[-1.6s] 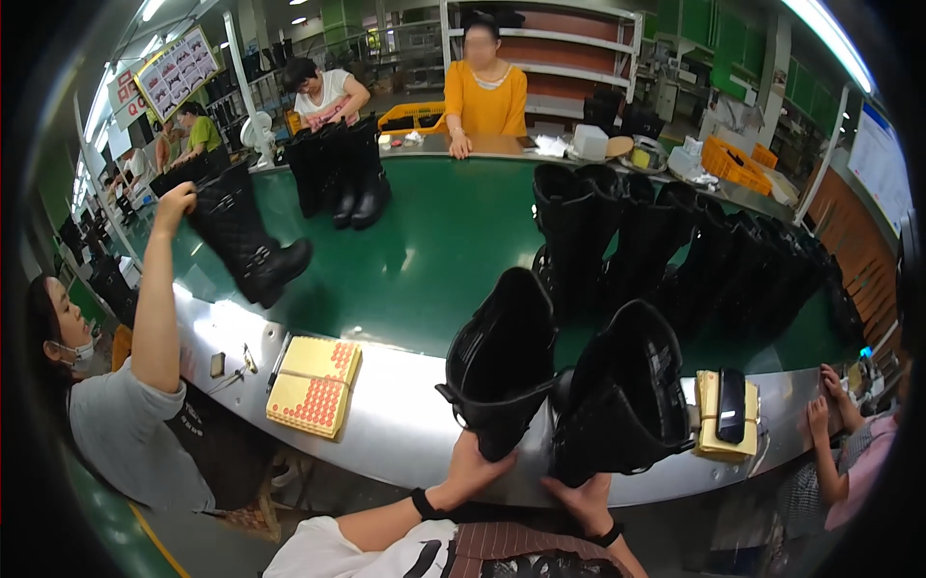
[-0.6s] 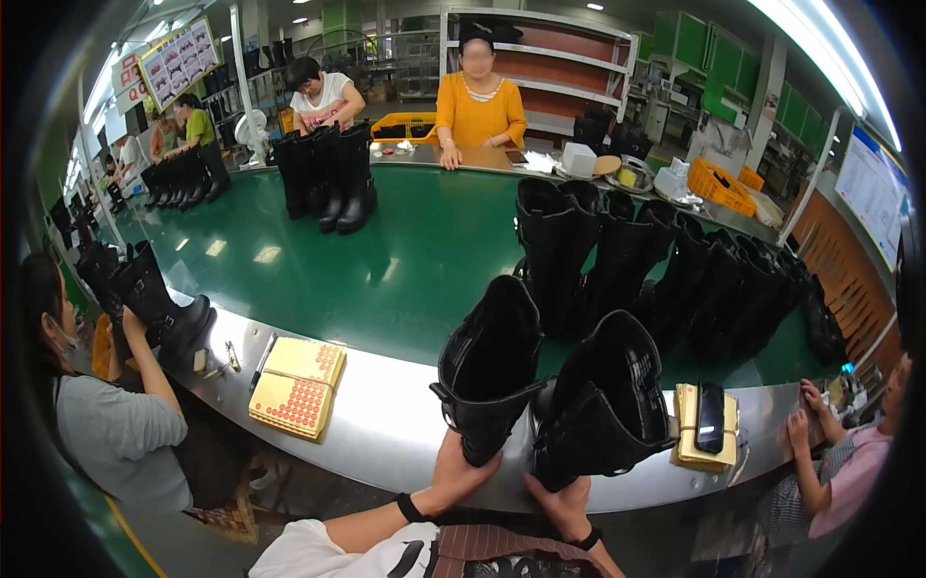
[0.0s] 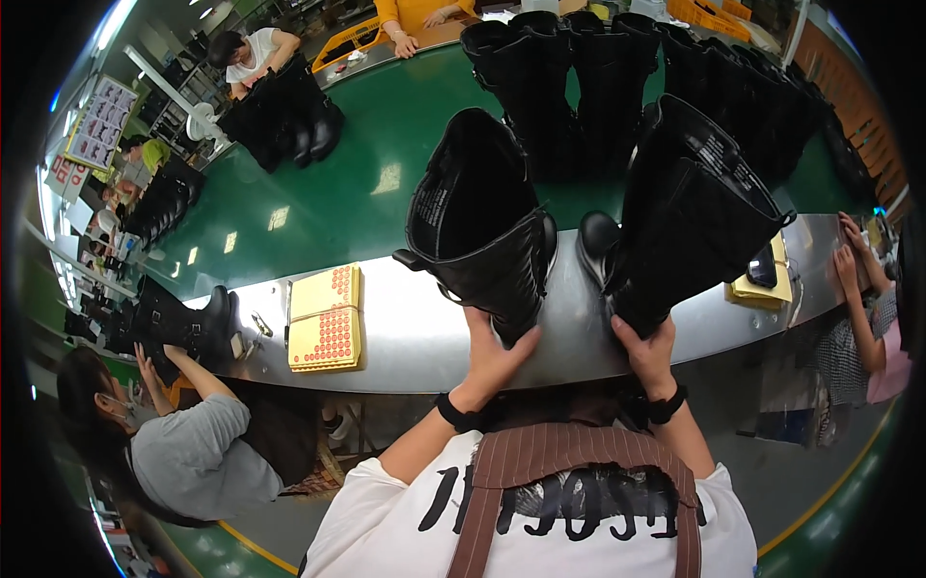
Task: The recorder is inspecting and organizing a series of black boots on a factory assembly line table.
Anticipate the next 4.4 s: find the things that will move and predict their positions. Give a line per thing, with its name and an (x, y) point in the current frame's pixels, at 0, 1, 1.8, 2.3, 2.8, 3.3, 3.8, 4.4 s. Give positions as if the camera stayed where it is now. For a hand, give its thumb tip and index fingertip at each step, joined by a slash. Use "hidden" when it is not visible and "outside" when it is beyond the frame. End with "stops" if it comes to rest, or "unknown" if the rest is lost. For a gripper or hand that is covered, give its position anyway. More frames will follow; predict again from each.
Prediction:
tall black buckled boot: (485, 231) (476, 233) (456, 282) (466, 287) (474, 276) (482, 281) (476, 300) (470, 327)
tall black buckled boot: (680, 217) (700, 229) stops
left hand: (531, 328)/(486, 281) (499, 154)/(503, 142) (489, 221)/(533, 165) (499, 224)/(520, 188) (510, 207)/(527, 134) (510, 212)/(544, 132) (515, 235)/(532, 110) (507, 286)/(542, 133)
right hand: (615, 321)/(633, 292) (604, 218)/(589, 187) (540, 205)/(525, 207) (535, 219)/(534, 208) (537, 216)/(556, 198) (542, 206)/(552, 196) (543, 225)/(558, 215) (554, 163)/(553, 160)

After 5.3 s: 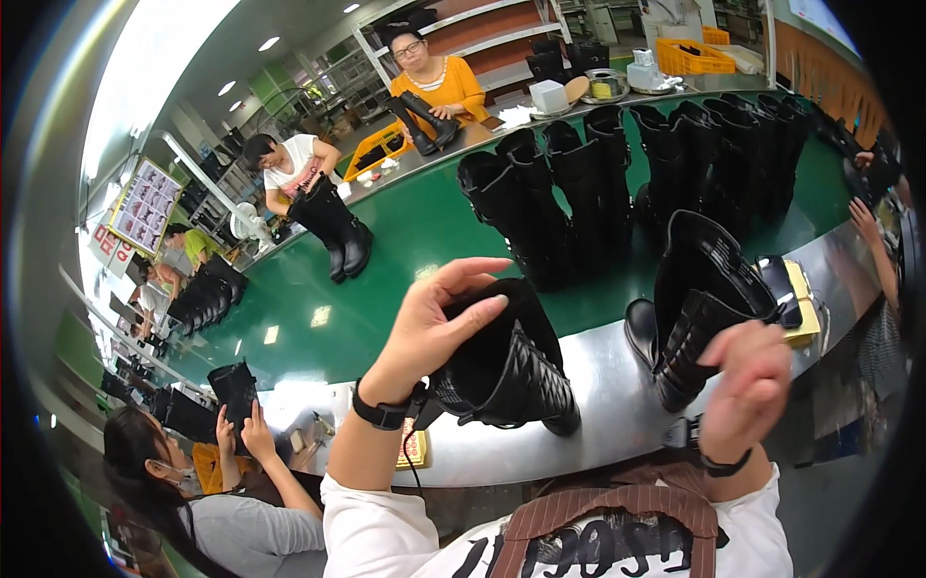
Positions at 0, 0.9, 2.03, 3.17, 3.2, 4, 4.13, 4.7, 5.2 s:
tall black buckled boot: (503, 361) (512, 355) (546, 388) (508, 337) (509, 337) (515, 347) (496, 349) stops
tall black buckled boot: (697, 306) (697, 306) (697, 306) (697, 306) (697, 306) (697, 306) (697, 306) (718, 287) (712, 288)
left hand: (500, 307)/(503, 267) (431, 409)/(405, 358) (498, 481)/(516, 479) (552, 424)/(536, 397) (553, 424)/(537, 397) (559, 425)/(546, 400) (553, 424)/(531, 402) (661, 391)/(649, 379) (664, 380)/(659, 401)
right hand: (759, 388)/(728, 376) (747, 307)/(745, 299) (576, 359)/(580, 343) (566, 411)/(572, 411) (566, 411)/(572, 411) (585, 420)/(587, 411) (669, 424)/(718, 389) (679, 388)/(680, 368) (671, 392)/(673, 375)

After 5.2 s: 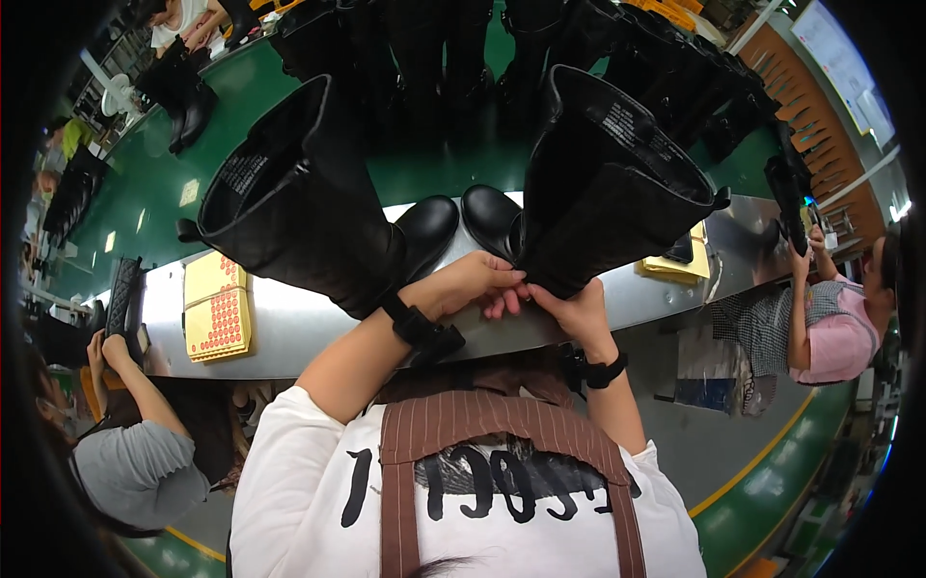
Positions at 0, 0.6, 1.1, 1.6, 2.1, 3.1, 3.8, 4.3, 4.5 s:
tall black buckled boot: (318, 210) (318, 210) (318, 210) (318, 210) (318, 210) (320, 214) (328, 299) (612, 333) (587, 293)
tall black buckled boot: (600, 188) (604, 195) (611, 197) (604, 169) (623, 201) (607, 235) (429, 316) (546, 189) (532, 199)
left hand: (525, 275)/(518, 298) (544, 202)/(532, 260) (580, 182)/(576, 246) (601, 198)/(594, 246) (609, 180)/(604, 245) (390, 267)/(390, 238) (437, 266)/(418, 224) (427, 247)/(429, 201) (429, 232)/(469, 226)
right hand: (533, 291)/(538, 271) (533, 286)/(543, 262) (545, 294)/(567, 249) (618, 178)/(611, 144) (541, 289)/(557, 248) (536, 280)/(533, 256) (533, 256)/(543, 198) (585, 277)/(552, 265) (583, 288)/(552, 274)

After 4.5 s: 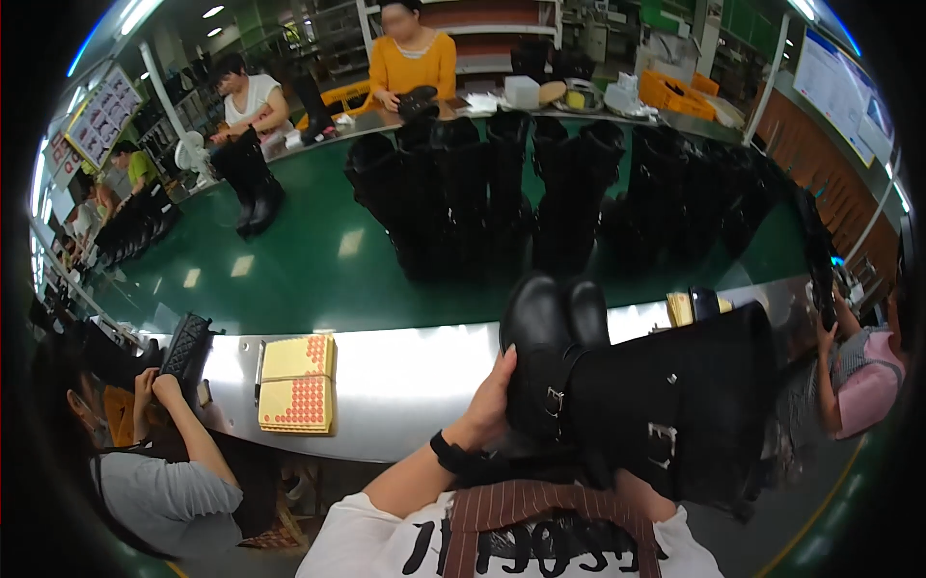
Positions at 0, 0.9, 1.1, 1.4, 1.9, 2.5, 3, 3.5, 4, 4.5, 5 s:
tall black buckled boot: (637, 393) (502, 267) (516, 277) (515, 310) (502, 289) (584, 365) (440, 304) (418, 332) (196, 278) (278, 137) (331, 117)
tall black buckled boot: (589, 318) (598, 264) (593, 265) (594, 261) (599, 276) (623, 394) (549, 291) (511, 305) (266, 316) (292, 122) (374, 105)
left hand: (511, 348)/(540, 343) (453, 344)/(485, 330) (458, 345)/(481, 328) (454, 342)/(485, 332) (472, 349)/(514, 342) (492, 347)/(516, 357) (537, 387)/(524, 345) (513, 369)/(479, 338) (321, 336)/(311, 341) (326, 171)/(311, 178) (375, 223)/(363, 214)
right hand: (632, 391)/(606, 381) (629, 358)/(600, 348) (625, 356)/(596, 347) (625, 355)/(597, 345) (610, 374)/(590, 344) (552, 417)/(559, 364) (543, 403)/(561, 367) (511, 452)/(505, 423) (541, 431)/(545, 415) (538, 434)/(547, 427) (544, 440)/(551, 431)

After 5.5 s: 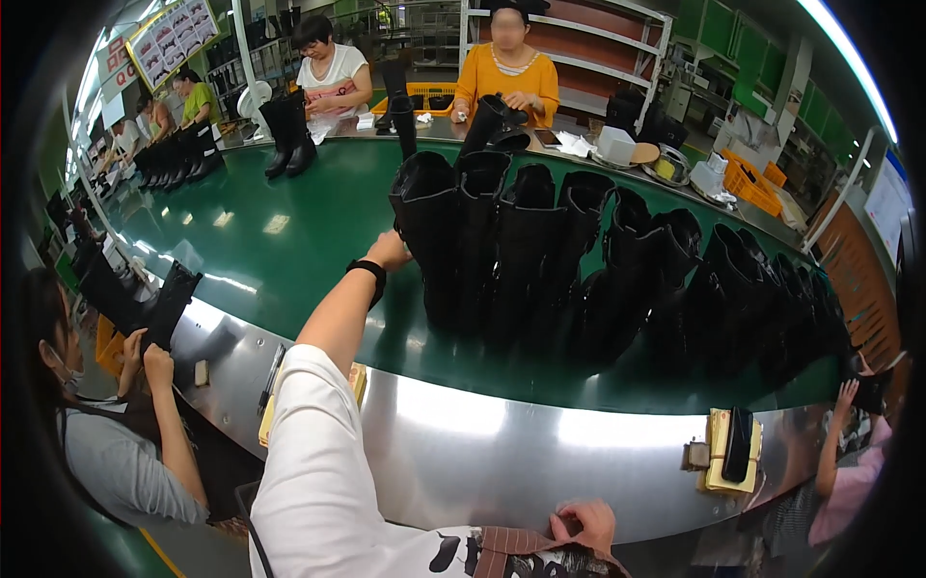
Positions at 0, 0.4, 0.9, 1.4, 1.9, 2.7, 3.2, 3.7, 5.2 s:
tall black buckled boot: (431, 238) (431, 238) (409, 202) (330, 282) (585, 443) (512, 430) (495, 414) (487, 403) (500, 411)
tall black buckled boot: (477, 231) (477, 231) (451, 205) (431, 318) (632, 449) (650, 451) (660, 440) (703, 444) (725, 449)
left hand: (414, 248)/(413, 233) (414, 306)/(422, 298) (447, 224)/(423, 214) (411, 334)/(390, 320) (572, 491)/(587, 463) (530, 506)/(523, 471) (517, 489)/(511, 455) stops
right hand: (555, 518)/(566, 516) (558, 514)/(565, 515) (556, 511)/(564, 515) (548, 518)/(571, 480) (551, 505)/(601, 459) (581, 497)/(594, 479) (609, 484)/(624, 467) (630, 490)/(660, 470) (533, 473)/(540, 463)

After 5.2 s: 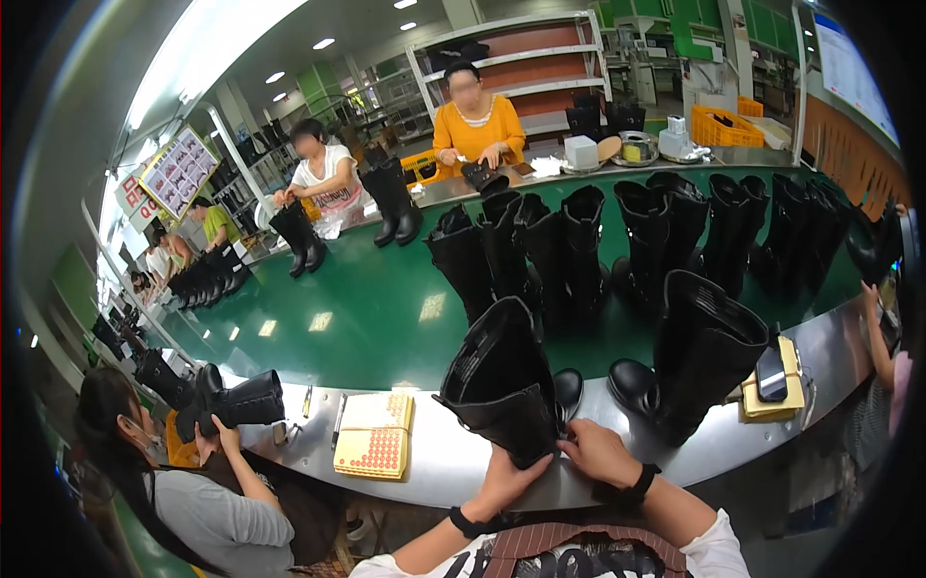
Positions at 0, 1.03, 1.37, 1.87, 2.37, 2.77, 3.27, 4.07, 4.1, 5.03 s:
tall black buckled boot: (694, 358) (694, 358) (694, 358) (713, 364) (702, 369) (707, 361) (689, 377) (688, 376) (689, 376) (697, 379)
left hand: (551, 461)/(539, 435) (553, 462)/(534, 437) (547, 476)/(531, 488) (655, 433)/(649, 436) (662, 427)/(656, 445) (676, 391)/(687, 407) (518, 482)/(494, 451) (539, 474)/(543, 436) stops
right hand: (563, 443)/(570, 435) (612, 446)/(626, 452) (673, 445)/(718, 403) (666, 443)/(684, 416) (662, 447)/(671, 425) (655, 451)/(668, 422) (658, 449)/(674, 421) (659, 446)/(678, 420) (660, 447)/(679, 421) (660, 454)/(687, 417)

